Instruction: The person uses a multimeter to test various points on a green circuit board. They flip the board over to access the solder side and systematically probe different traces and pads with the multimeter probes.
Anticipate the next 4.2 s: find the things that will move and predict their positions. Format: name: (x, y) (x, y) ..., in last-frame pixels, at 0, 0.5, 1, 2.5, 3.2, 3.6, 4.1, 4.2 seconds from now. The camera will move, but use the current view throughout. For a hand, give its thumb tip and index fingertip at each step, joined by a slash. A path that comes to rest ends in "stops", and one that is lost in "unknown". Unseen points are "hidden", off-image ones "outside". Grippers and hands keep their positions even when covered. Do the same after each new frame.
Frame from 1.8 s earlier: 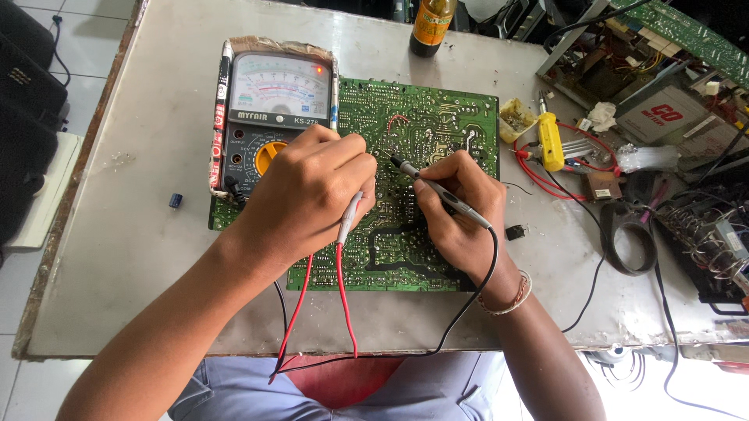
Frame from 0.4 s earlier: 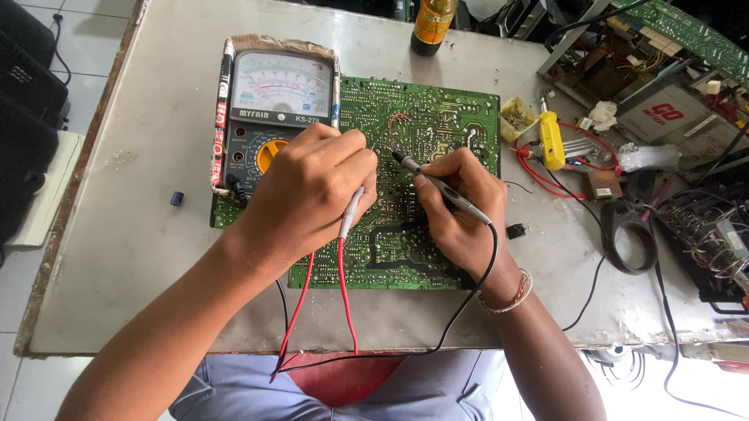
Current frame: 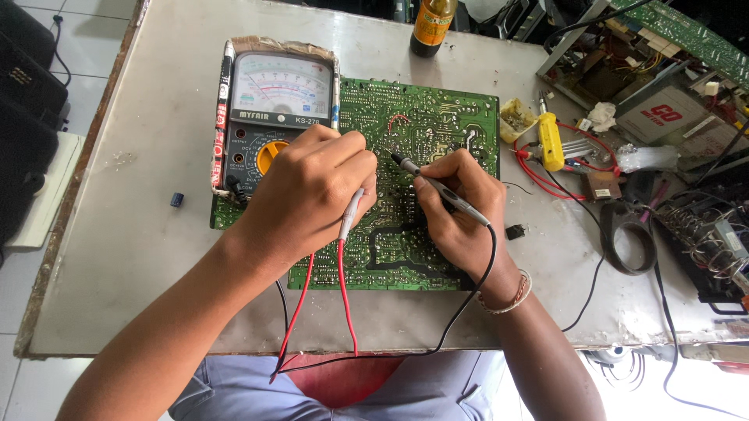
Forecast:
red multimeter probe with gray handle: (356, 199) (356, 199) (356, 198) (356, 198) (356, 191) (355, 56) (349, 58) (363, 51)
black multimeter probe with gray handle: (440, 188) (441, 188) (441, 188) (441, 188) (446, 192) (464, 182) stops
left hand: (366, 172)/(354, 193) (367, 172)/(355, 194) (370, 172)/(355, 193) (367, 168)/(356, 192) (370, 165)/(353, 192) (425, 86)/(386, 67) (386, 72)/(382, 70) (391, 65)/(391, 64)
right hand: (423, 177)/(428, 178) (425, 177)/(428, 176) (424, 177)/(428, 174) (425, 179)/(428, 177) (428, 180)/(432, 178) (443, 176)/(448, 170) (437, 175)/(448, 172) (436, 176)/(446, 171)

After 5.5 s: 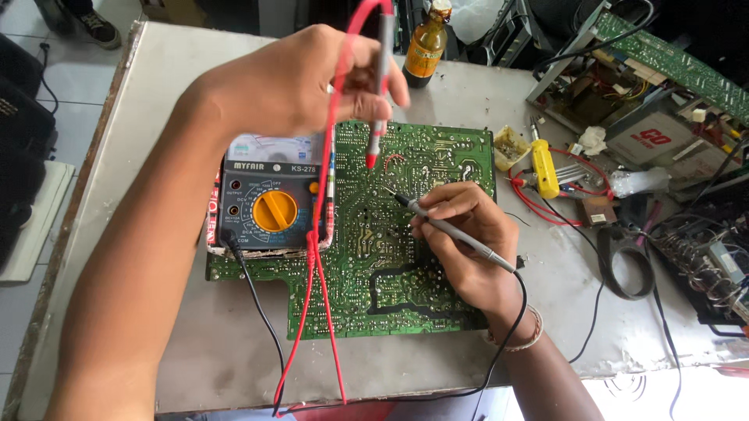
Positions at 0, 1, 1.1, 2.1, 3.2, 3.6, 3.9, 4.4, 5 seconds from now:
red multimeter probe with gray handle: (380, 91) (441, 201) (460, 206) (462, 201) (451, 212) stops
black multimeter probe with gray handle: (453, 232) (460, 213) (453, 206) (370, 273) (369, 260) stops
left hand: (396, 114)/(397, 109) (368, 186)/(409, 182) (366, 183)/(404, 156) (360, 217)/(370, 245) (373, 234)/(371, 245) stops
right hand: (430, 224)/(435, 223) (412, 207)/(401, 174) (448, 199)/(428, 181) (425, 194)/(435, 189) (411, 201)/(417, 195) stops

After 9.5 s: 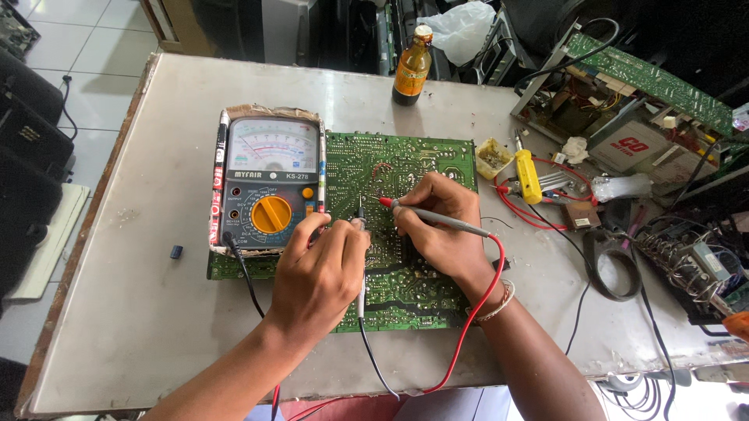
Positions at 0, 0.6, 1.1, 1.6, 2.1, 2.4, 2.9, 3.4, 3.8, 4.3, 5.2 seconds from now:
red multimeter probe with gray handle: (434, 218) (434, 217) (433, 217) (433, 217) (433, 218) (433, 217) (433, 217) (433, 217) (434, 217) (434, 217) (430, 237)
left hand: (359, 228)/(359, 242) (359, 231)/(360, 241) (359, 230)/(357, 238) (359, 231)/(358, 237) (358, 234)/(358, 235) (358, 233)/(359, 236) (356, 232)/(359, 235) (355, 235)/(359, 234) (355, 234)/(359, 234) (358, 232)/(359, 232) (371, 236)/(357, 262)
right hand: (396, 208)/(399, 203) (396, 206)/(399, 201) (397, 207)/(400, 202) (397, 207)/(401, 203) (395, 207)/(399, 204) (397, 207)/(402, 203) (397, 205)/(400, 203) (397, 206)/(400, 204) (398, 207)/(402, 204) (397, 208)/(401, 203) (407, 213)/(411, 216)

